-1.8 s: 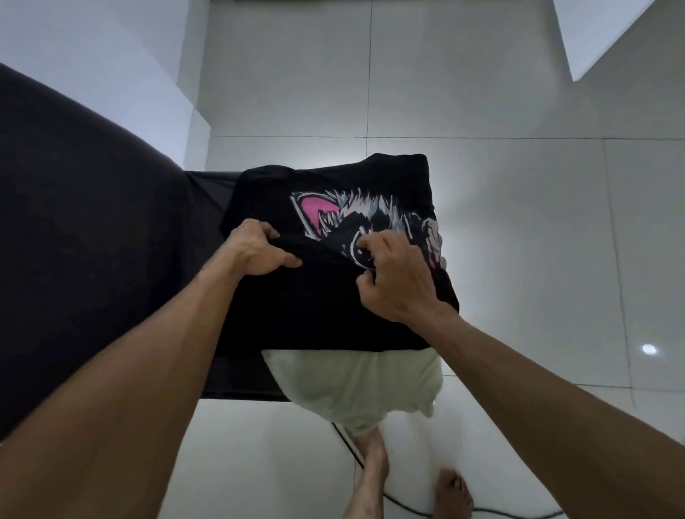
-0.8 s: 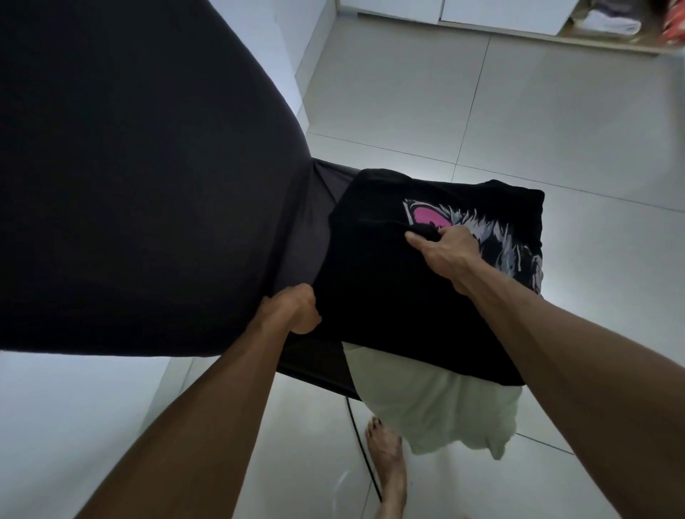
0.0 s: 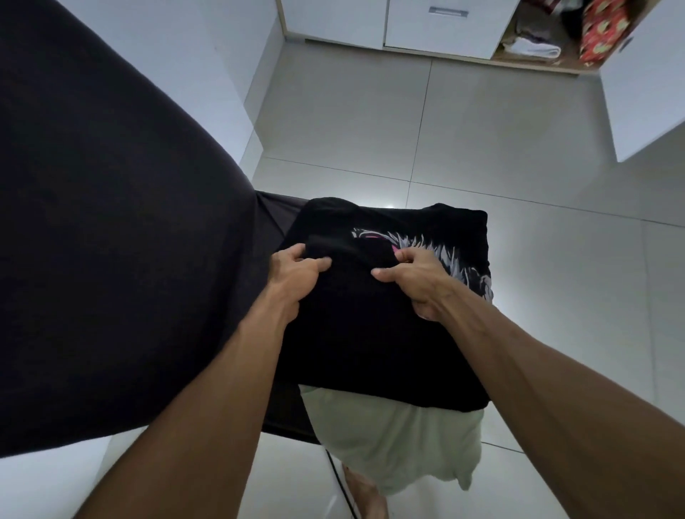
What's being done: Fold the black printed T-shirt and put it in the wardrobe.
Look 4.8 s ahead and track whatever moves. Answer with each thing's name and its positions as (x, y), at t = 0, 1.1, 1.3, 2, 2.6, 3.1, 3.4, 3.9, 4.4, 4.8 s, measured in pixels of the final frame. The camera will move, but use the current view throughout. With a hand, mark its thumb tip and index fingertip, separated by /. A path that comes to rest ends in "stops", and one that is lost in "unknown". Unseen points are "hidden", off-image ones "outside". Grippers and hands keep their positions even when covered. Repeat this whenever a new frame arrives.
black printed T-shirt: (383, 302) (389, 309) (387, 307) (386, 299) (424, 301) (433, 298) (431, 302) (407, 295) (417, 287) (428, 298)
left hand: (331, 264)/(331, 255) (284, 328)/(278, 318) (304, 310)/(290, 292) (453, 341)/(440, 321) (444, 348)/(441, 316) (473, 339)/(450, 317) (488, 319)/(452, 308) (475, 233)/(445, 210) (488, 199)/(467, 192) (441, 231)/(428, 210)
right hand: (370, 281)/(382, 265) (396, 351)/(408, 335) (393, 331)/(407, 317) (469, 343)/(475, 335) (532, 350)/(535, 351) (501, 336)/(505, 324) (498, 316)/(494, 305) (488, 237)/(486, 211) (490, 220)/(494, 216) (534, 236)/(542, 232)

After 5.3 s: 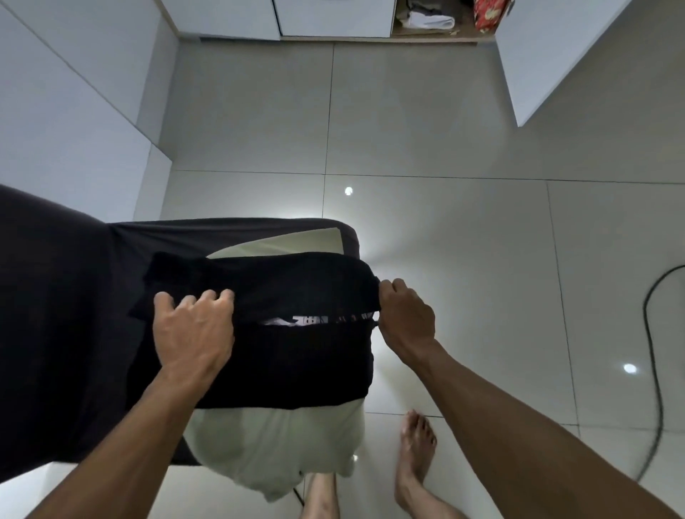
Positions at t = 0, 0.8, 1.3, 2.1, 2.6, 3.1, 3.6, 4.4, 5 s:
black printed T-shirt: (268, 332) (259, 334) (244, 334) (231, 331) (249, 332) (236, 337) (228, 337) (243, 330) (245, 330)
left hand: (211, 327)/(219, 324) (223, 367)/(216, 341) (131, 285)/(127, 268) (145, 277)/(130, 296) (158, 329)/(148, 330) (188, 363)/(187, 349) (146, 299)/(151, 326) (162, 307)/(159, 320) (161, 308)/(161, 320)
right hand: (394, 308)/(386, 294) (306, 349)/(301, 327) (229, 266)/(225, 248) (210, 339)/(214, 319) (215, 385)/(210, 371) (208, 369)/(199, 344) (187, 311)/(219, 327) (197, 311)/(218, 286) (240, 265)/(247, 281)

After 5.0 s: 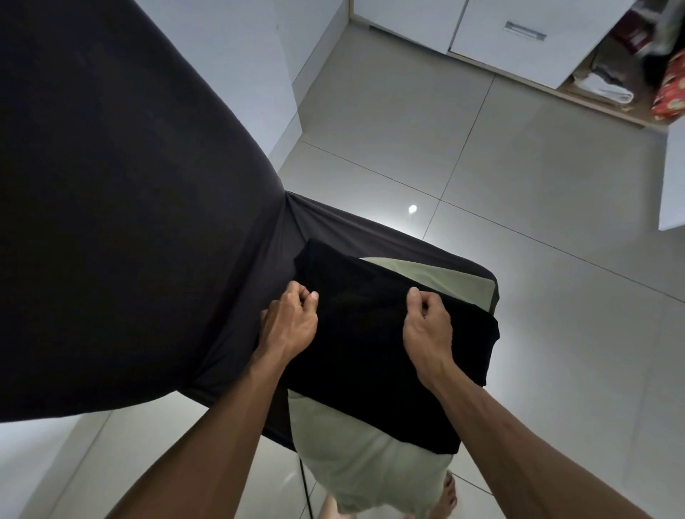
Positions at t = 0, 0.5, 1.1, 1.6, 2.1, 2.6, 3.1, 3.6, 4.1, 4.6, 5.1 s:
black printed T-shirt: (391, 348) (387, 349) (379, 348) (383, 348) (385, 345) (414, 362) (422, 363) (409, 358) (391, 347) (394, 336) (383, 343)
left hand: (315, 290)/(310, 301) (310, 300)/(302, 310) (320, 247)/(315, 245) (388, 279)/(377, 268) (491, 394)/(483, 365) (500, 388)/(489, 382) (515, 389)/(498, 387) (522, 394)/(506, 391) (486, 358)/(487, 322) (456, 386)/(436, 404) (462, 418)/(450, 433)
right hand: (411, 286)/(406, 301) (400, 326)/(411, 311) (417, 283)/(418, 286) (447, 343)/(451, 330) (485, 376)/(487, 369) (492, 399)/(498, 383) (505, 390)/(510, 381) (482, 409)/(484, 405) (497, 343)/(497, 327) (495, 350)/(493, 323) (494, 364)/(485, 349)

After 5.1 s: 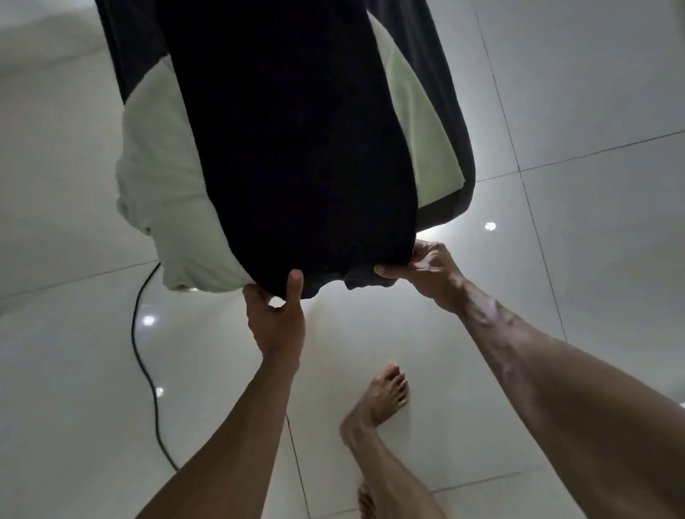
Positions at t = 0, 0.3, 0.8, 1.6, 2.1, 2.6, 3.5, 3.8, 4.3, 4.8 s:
black printed T-shirt: (300, 134) (314, 164) (330, 291) (251, 180) (278, 87) (286, 100) (287, 98) (286, 92) (287, 96) (288, 108)
left hand: (296, 271)/(277, 280) (312, 313)/(314, 319) (321, 445)/(322, 440) (140, 208)/(146, 220) outside (190, 10)/(182, 39) (183, 5)/(178, 32) outside/(176, 31) (187, 6)/(185, 41) (180, 3)/(180, 31)
right hand: (377, 274)/(388, 264) (377, 325)/(405, 330) (413, 464)/(413, 452) (391, 171)/(402, 173) outside outside outside outside outside outside

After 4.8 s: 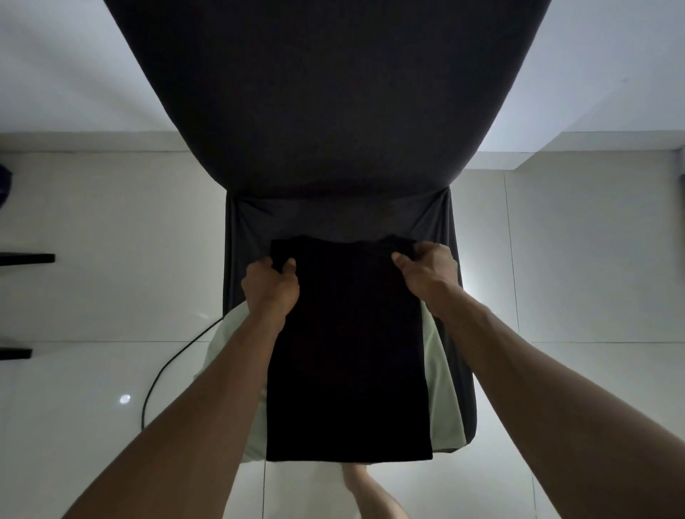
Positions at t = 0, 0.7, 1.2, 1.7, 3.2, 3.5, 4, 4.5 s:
black printed T-shirt: (347, 348) (347, 362) (347, 372) (330, 393) (350, 341) (356, 369) (355, 375) (353, 377)
left hand: (290, 257)/(282, 266) (287, 425)/(273, 426) (285, 439)/(263, 439) (398, 427)/(361, 420) (216, 301)/(218, 309) (269, 391)/(273, 401) (284, 365)/(271, 368) (273, 370)/(268, 378)
right hand: (396, 252)/(406, 255) (411, 423)/(416, 446) (409, 434)/(421, 448) (354, 474)/(343, 479) (453, 312)/(442, 319) (413, 381)/(411, 393) (421, 367)/(433, 361) (425, 365)/(432, 369)

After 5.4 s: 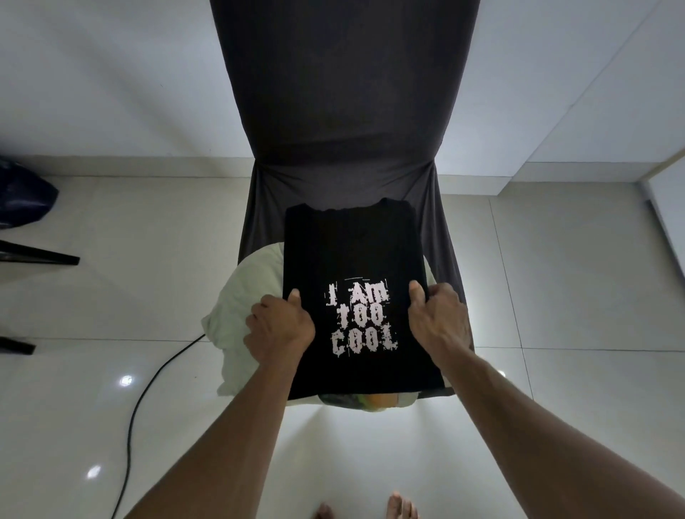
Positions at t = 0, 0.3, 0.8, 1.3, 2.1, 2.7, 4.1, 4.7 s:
black printed T-shirt: (358, 297) (354, 295) (358, 293) outside hidden hidden outside outside
left hand: (292, 290)/(271, 304) (294, 274)/(289, 295) (302, 240)/(304, 239) outside unknown
right hand: (416, 279)/(423, 298) (410, 259)/(416, 279) (411, 241)/(416, 229) unknown

